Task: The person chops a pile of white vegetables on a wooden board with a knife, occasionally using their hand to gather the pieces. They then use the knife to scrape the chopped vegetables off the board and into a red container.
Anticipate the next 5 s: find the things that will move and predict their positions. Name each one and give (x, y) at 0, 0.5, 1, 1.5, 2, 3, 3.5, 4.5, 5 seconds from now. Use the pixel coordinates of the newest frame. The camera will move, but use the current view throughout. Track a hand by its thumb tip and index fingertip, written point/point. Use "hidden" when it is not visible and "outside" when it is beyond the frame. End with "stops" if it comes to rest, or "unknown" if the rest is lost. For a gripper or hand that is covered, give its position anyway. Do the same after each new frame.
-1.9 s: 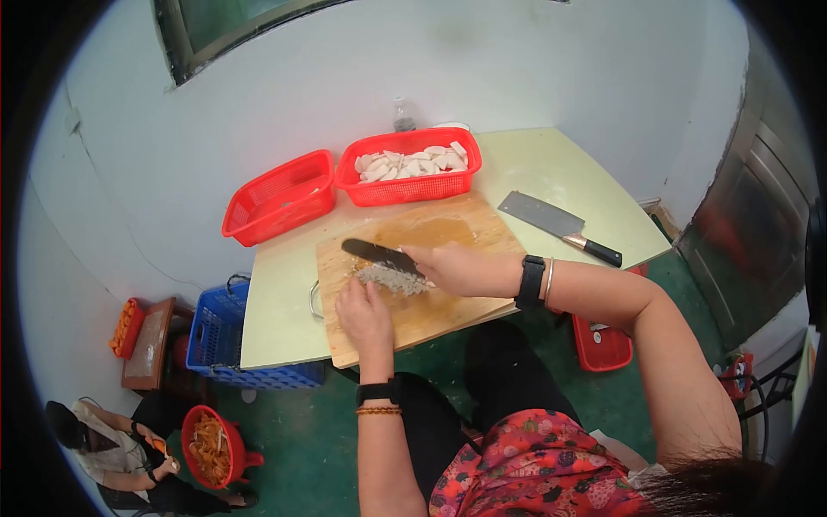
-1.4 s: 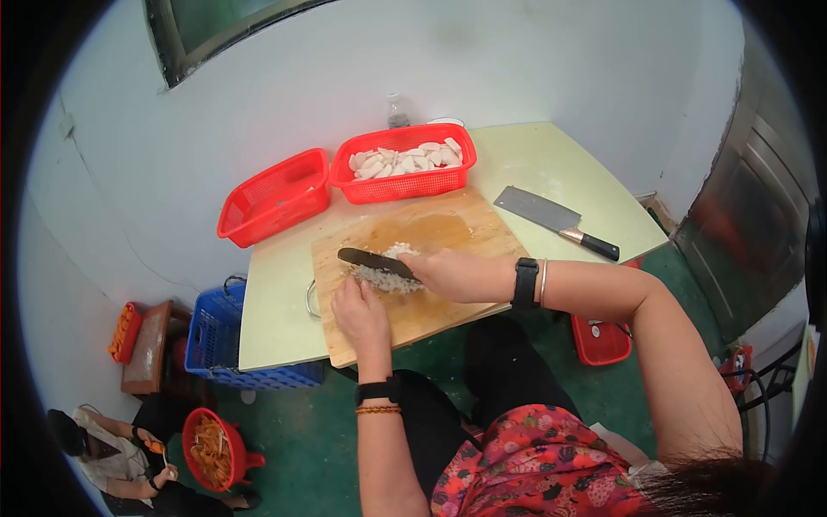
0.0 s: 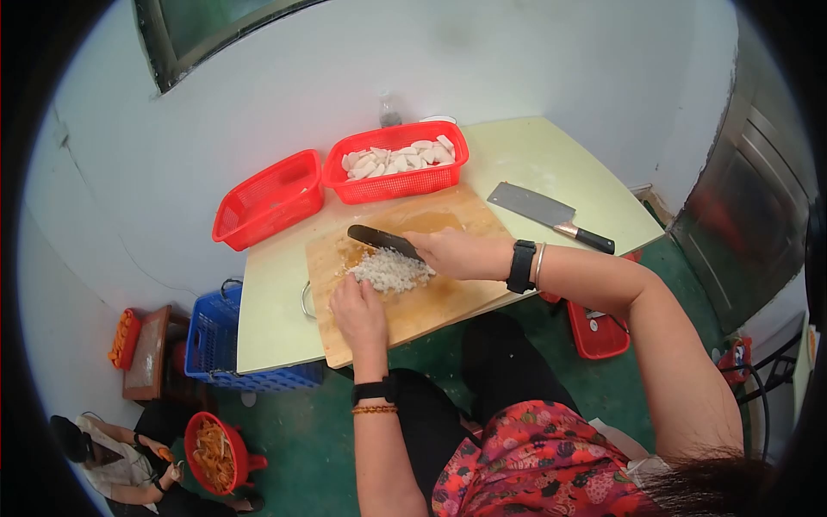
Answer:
black-bladed kitchen knife with teal handle: (401, 244) (407, 235) (393, 245) (381, 253) (376, 262) (382, 263) (387, 258) (396, 234) (399, 236)
left hand: (365, 283)/(352, 274) (366, 284)/(354, 276) (356, 284)/(344, 274) (343, 288)/(333, 277) stops
right hand: (422, 249)/(414, 248) (427, 243)/(415, 236) (418, 252)/(409, 249) (406, 262)/(395, 254) (399, 270)/(388, 265) (409, 270)/(399, 266) (412, 265)/(401, 258) (419, 242)/(410, 238) (420, 244)/(409, 239)

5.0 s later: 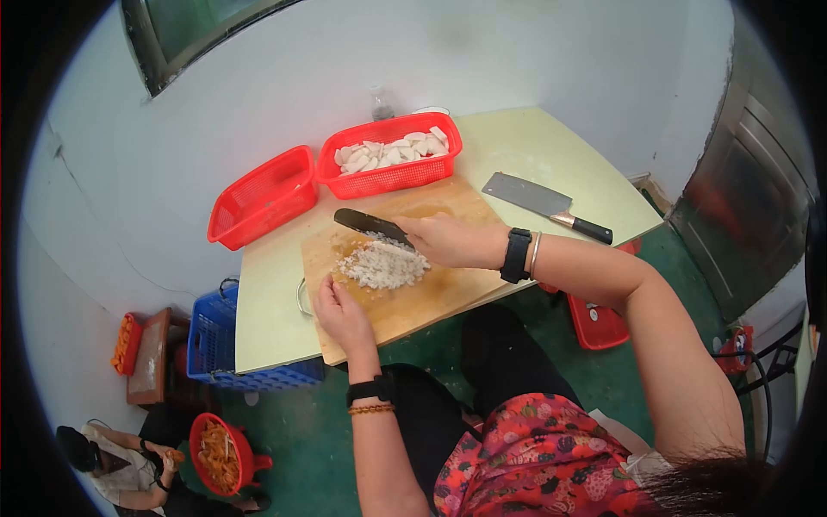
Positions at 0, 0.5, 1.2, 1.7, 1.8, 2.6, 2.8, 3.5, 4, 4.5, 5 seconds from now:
black-bladed kitchen knife with teal handle: (392, 230) (383, 243) (373, 251) (385, 243) (383, 234) (370, 259) (372, 256) (386, 246) (371, 255) (383, 244) (378, 240)
right hand: (413, 238)/(402, 233) (405, 248)/(396, 244) (397, 257)/(385, 251) (405, 247)/(395, 243) (406, 241)/(394, 235) (397, 267)/(381, 256) (399, 262)/(382, 256) (406, 249)/(388, 235) (401, 265)/(380, 246) (417, 255)/(396, 236) (414, 250)/(396, 232)

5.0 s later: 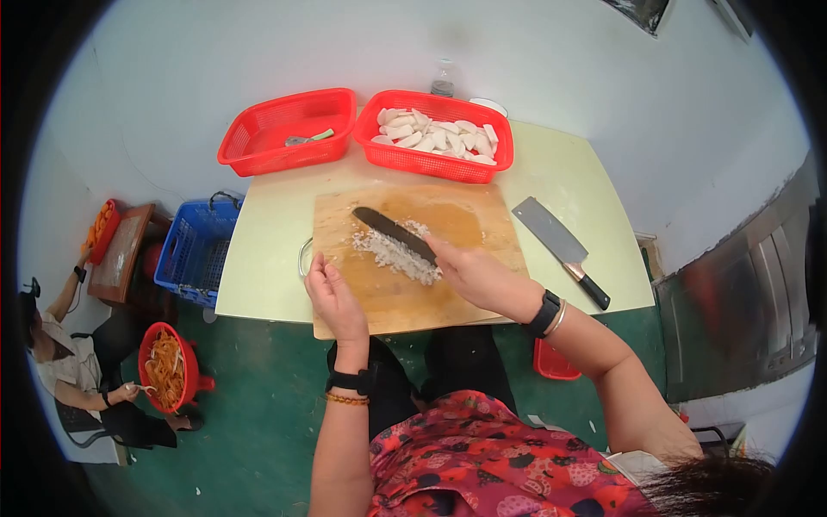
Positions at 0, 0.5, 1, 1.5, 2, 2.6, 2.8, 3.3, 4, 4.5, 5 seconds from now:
black-bladed kitchen knife with teal handle: (408, 239) (395, 236) (393, 238) (399, 238) (391, 246) (395, 229) (401, 239) (403, 227) (411, 225) (405, 232) (399, 223)
right hand: (441, 264)/(428, 236) (432, 264)/(417, 231) (431, 265)/(417, 236) (434, 264)/(421, 234) (423, 267)/(408, 241) (428, 253)/(416, 228) (430, 258)/(418, 234) (433, 250)/(420, 219) (441, 249)/(428, 219) (439, 258)/(424, 227) (434, 251)/(416, 218)

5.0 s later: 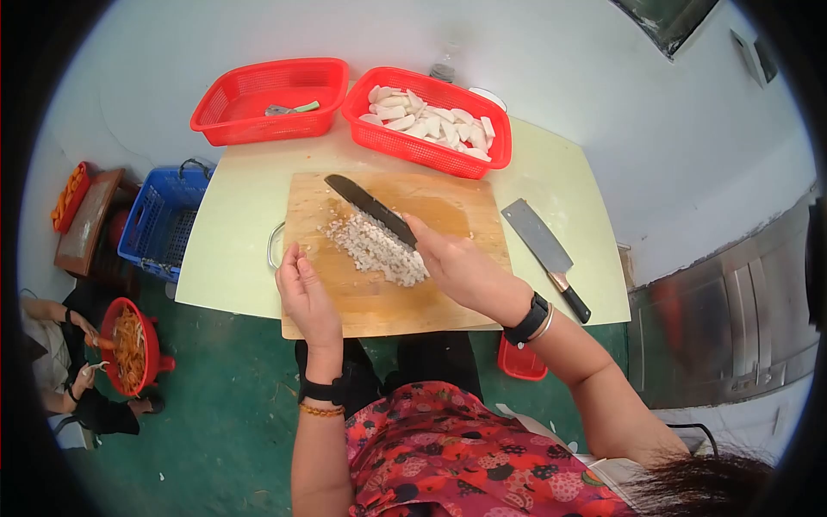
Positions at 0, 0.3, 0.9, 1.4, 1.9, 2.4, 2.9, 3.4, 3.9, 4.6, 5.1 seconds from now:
black-bladed kitchen knife with teal handle: (388, 218) (374, 228) (360, 270) (387, 231) (385, 242) (377, 243) (383, 238) (389, 223) (396, 223) (401, 236) (404, 213)
right hand: (424, 253)/(408, 214) (413, 260)/(394, 222) (409, 300)/(387, 263) (426, 265)/(411, 230) (424, 272)/(408, 236) (420, 274)/(400, 239) (421, 264)/(406, 229) (427, 257)/(411, 222) (433, 258)/(418, 220) (447, 261)/(426, 234) (441, 247)/(425, 216)

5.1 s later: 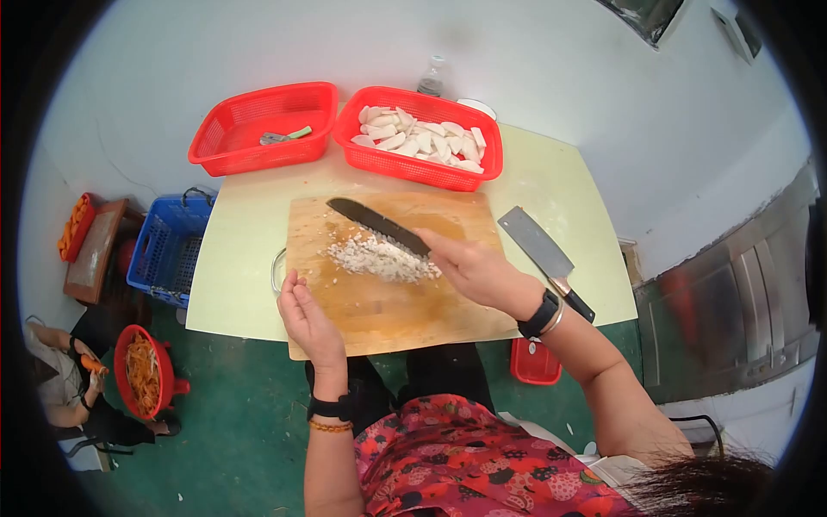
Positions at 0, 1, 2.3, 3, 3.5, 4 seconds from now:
black-bladed kitchen knife with teal handle: (397, 233) (378, 258) (395, 244) (404, 237) (408, 238) (409, 233)
right hand: (435, 264)/(418, 234) (417, 282)/(398, 250) (432, 266)/(416, 234) (440, 259)/(425, 231) (440, 260)/(427, 236) (443, 244)/(446, 234)

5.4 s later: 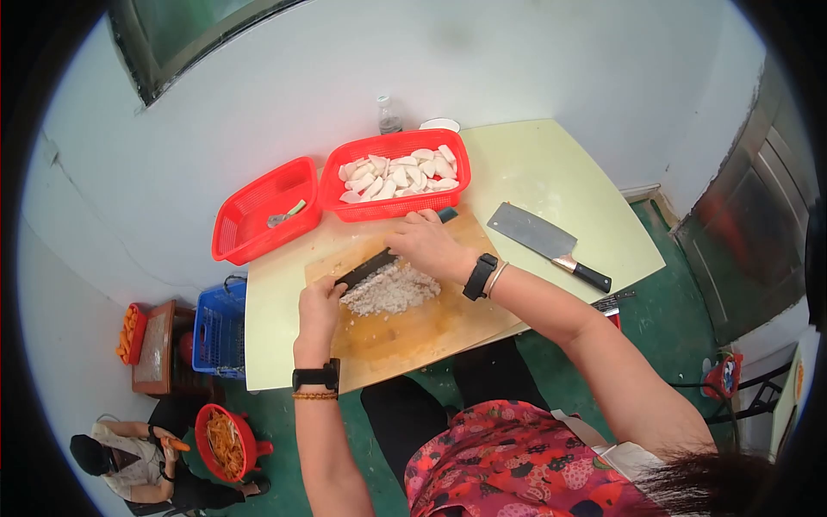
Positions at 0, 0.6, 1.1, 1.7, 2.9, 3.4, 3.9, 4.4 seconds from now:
black-bladed kitchen knife with teal handle: (385, 257) (382, 254) (388, 261) (397, 266) (406, 281) (412, 284) (419, 287) (415, 281)
left hand: (345, 286)/(337, 292) (340, 284)/(333, 286) (344, 291)/(338, 295) (352, 294)/(343, 303) (362, 306)/(352, 314) (366, 309)/(356, 316) stops
right hand: (402, 253)/(398, 250) (398, 247)/(393, 248) (403, 255)/(399, 254) (414, 259)/(406, 256) (424, 274)/(417, 271) (431, 275)/(422, 273) (440, 280)/(432, 279) (435, 274)/(427, 272)

